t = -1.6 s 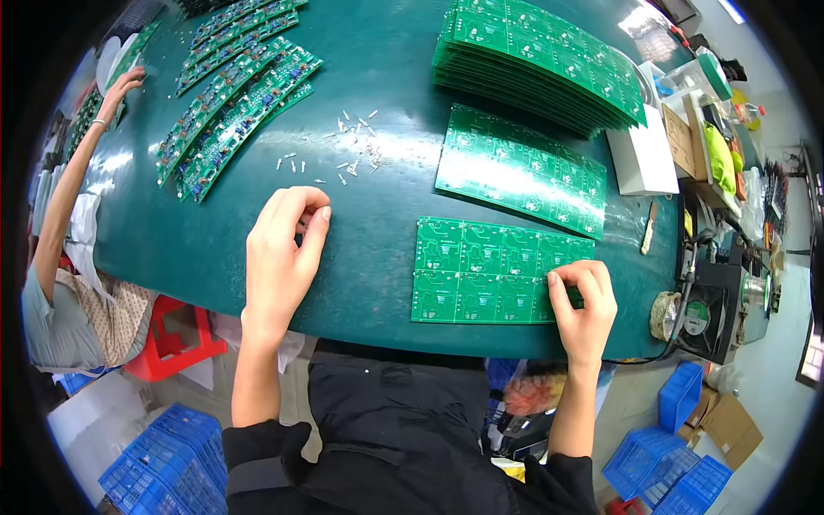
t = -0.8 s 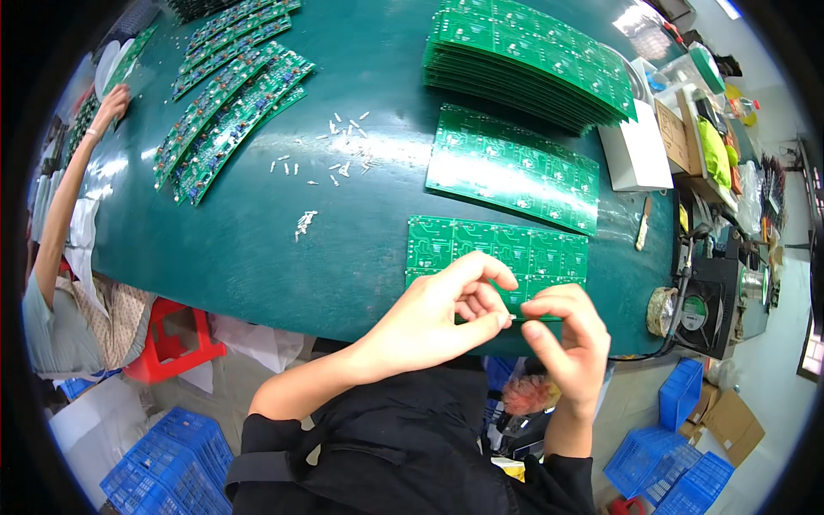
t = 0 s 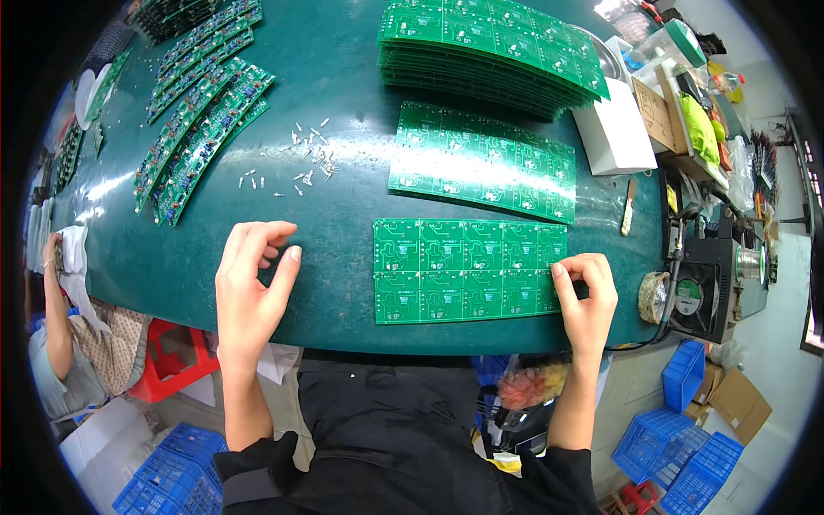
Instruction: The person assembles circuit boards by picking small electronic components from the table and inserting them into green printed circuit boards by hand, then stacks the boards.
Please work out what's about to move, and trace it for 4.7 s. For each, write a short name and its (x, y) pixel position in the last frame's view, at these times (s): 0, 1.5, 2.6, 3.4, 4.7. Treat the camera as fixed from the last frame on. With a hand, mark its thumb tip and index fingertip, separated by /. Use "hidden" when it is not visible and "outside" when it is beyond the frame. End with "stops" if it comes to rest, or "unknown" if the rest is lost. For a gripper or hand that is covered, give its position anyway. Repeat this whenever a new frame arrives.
small white pin component: hidden (288, 234) (408, 317) (405, 313) hidden
small white pin component: hidden hidden hidden (280, 224) (414, 324)
left hand: (290, 249)/(290, 233) (278, 236)/(278, 235) (310, 261)/(305, 246) (280, 240)/(273, 232) (398, 323)/(406, 290)
right hand: (557, 267)/(564, 268) (554, 268)/(558, 265) (415, 321)/(418, 315) (414, 319)/(411, 315) (421, 321)/(423, 308)

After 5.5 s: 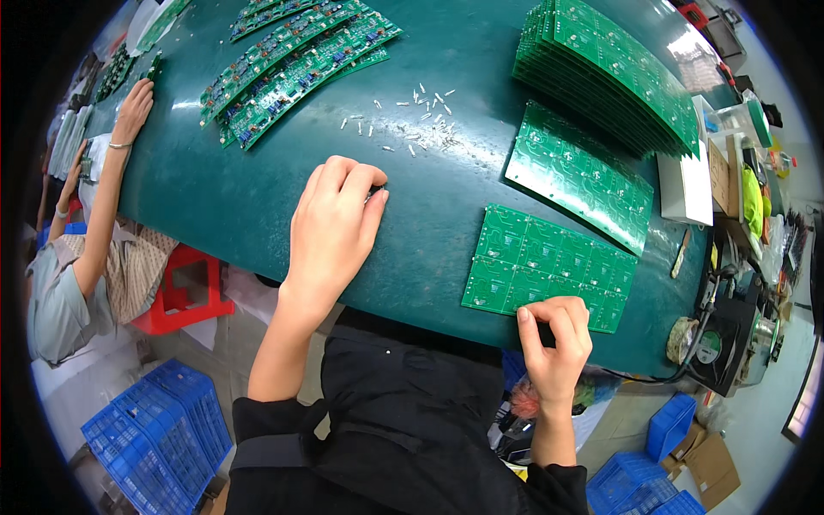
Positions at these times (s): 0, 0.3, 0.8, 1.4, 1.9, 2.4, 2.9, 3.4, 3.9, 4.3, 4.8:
small white pin component: hidden hidden hidden hidden hidden (543, 318) (522, 330) (554, 316) (549, 316) (549, 316) (542, 315)
left hand: (378, 195)/(373, 179) (373, 192)/(370, 187) (394, 184)/(386, 179) (472, 264)/(469, 254) (526, 324)/(527, 304) (538, 329)/(534, 322) (514, 337)/(518, 330) (363, 190)/(364, 167) (358, 197)/(357, 185) (358, 192)/(358, 186) (355, 191)/(357, 181)
right hand: (520, 312)/(531, 313) (519, 310)/(527, 312) (521, 297)/(532, 305) (529, 304)/(536, 298) (535, 320)/(537, 314) (546, 323)/(550, 319) (523, 333)/(532, 327) (555, 322)/(563, 319) (549, 322)/(557, 319) stops

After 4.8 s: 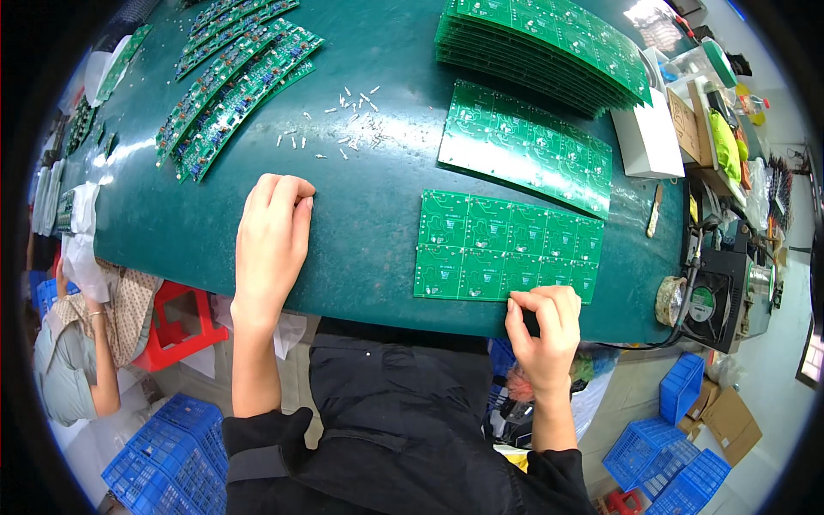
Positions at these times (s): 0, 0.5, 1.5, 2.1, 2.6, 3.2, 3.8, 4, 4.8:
small white pin component: hidden hidden hidden hidden hidden (504, 297) (542, 313) (587, 306) (578, 296)
left hand: (303, 201)/(302, 191) (342, 204)/(337, 195) (484, 311)/(478, 298) (472, 281)/(466, 272) (471, 281)/(468, 271) (494, 301)/(504, 284) (528, 330)/(542, 303) (484, 299)/(500, 284) (406, 253)/(416, 212)
right hand: (513, 303)/(521, 298) (519, 303)/(525, 298) (556, 301)/(566, 298) (546, 297)/(559, 299) (544, 305)/(557, 298) (561, 307)/(569, 299) (551, 327)/(558, 314) (585, 311)/(594, 306) (577, 301)/(584, 297)

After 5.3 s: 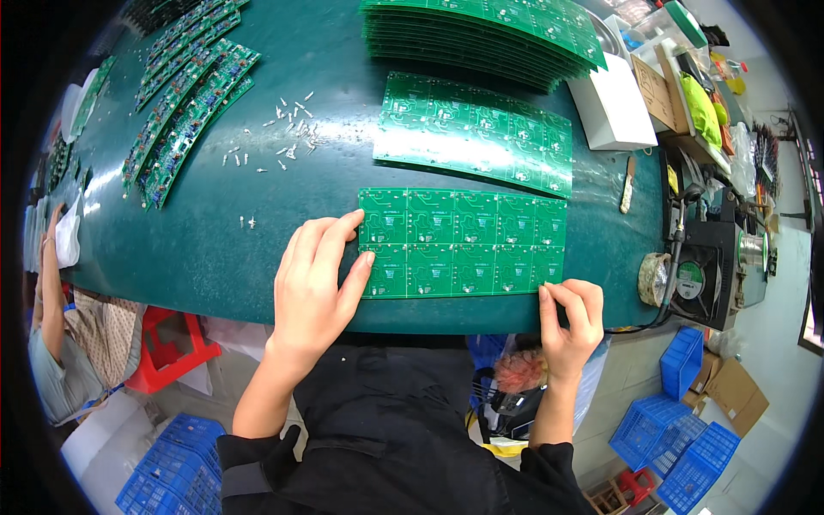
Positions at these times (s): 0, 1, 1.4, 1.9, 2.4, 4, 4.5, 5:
small white pin component: (543, 285) (542, 285) (553, 297) (566, 300) (562, 291) (546, 288) stops
right hand: (543, 291)/(551, 287) (542, 293)/(551, 284) (554, 300)/(562, 295) (567, 301)/(574, 299) (564, 297)/(566, 287) (550, 297)/(556, 287) stops

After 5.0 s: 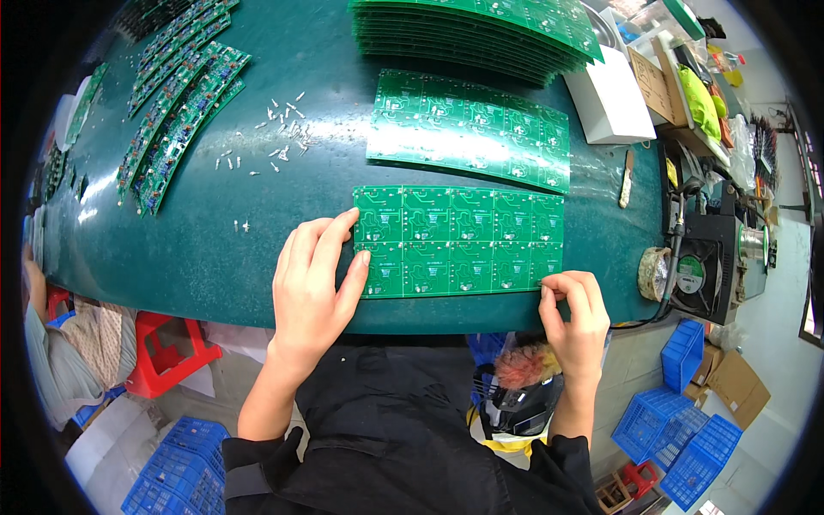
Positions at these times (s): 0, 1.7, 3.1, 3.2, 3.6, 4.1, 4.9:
green circuit board panel: (458, 241) (458, 241) (458, 240) (457, 240) (462, 241) (485, 133) (477, 138)
left hand: (359, 256)/(353, 215) (360, 255)/(352, 215) (359, 254)/(353, 214) (357, 254)/(353, 212) (355, 258)/(352, 214) (371, 136)/(377, 92) (381, 134)/(381, 98)
right hand: (547, 294)/(549, 284) (551, 290)/(549, 278) (543, 290)/(548, 282) (543, 288)/(548, 280) (566, 278)/(576, 251) (582, 192)/(592, 169) (573, 180)/(575, 163)

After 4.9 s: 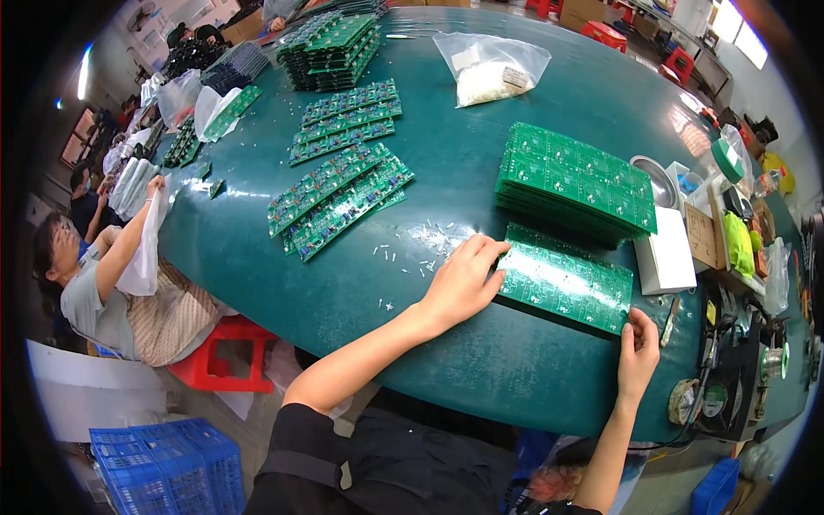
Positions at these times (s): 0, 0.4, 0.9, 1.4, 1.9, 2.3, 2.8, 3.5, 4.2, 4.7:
green circuit board panel: (328, 185) (328, 185) (325, 180) (330, 183) (498, 378) (500, 375) (517, 374) stops
small white pin component: hidden hidden hidden hidden hidden (432, 270) (461, 359) (461, 366) (461, 365) hidden
left hand: (500, 271)/(505, 244) (403, 205)/(397, 170) (328, 194)/(333, 170) (292, 166)/(300, 163) (436, 406)/(450, 406) (422, 278)/(426, 270) (453, 361)/(450, 347) (390, 308)/(392, 301) (396, 320)/(403, 309) (422, 348)/(432, 339)
right hand: (628, 325)/(632, 311) (650, 329)/(652, 318) (648, 325)/(649, 314) (651, 341)/(650, 328) (544, 370)/(533, 339) (541, 359)/(525, 333) (465, 368)/(473, 357) (466, 372)/(467, 367) stops

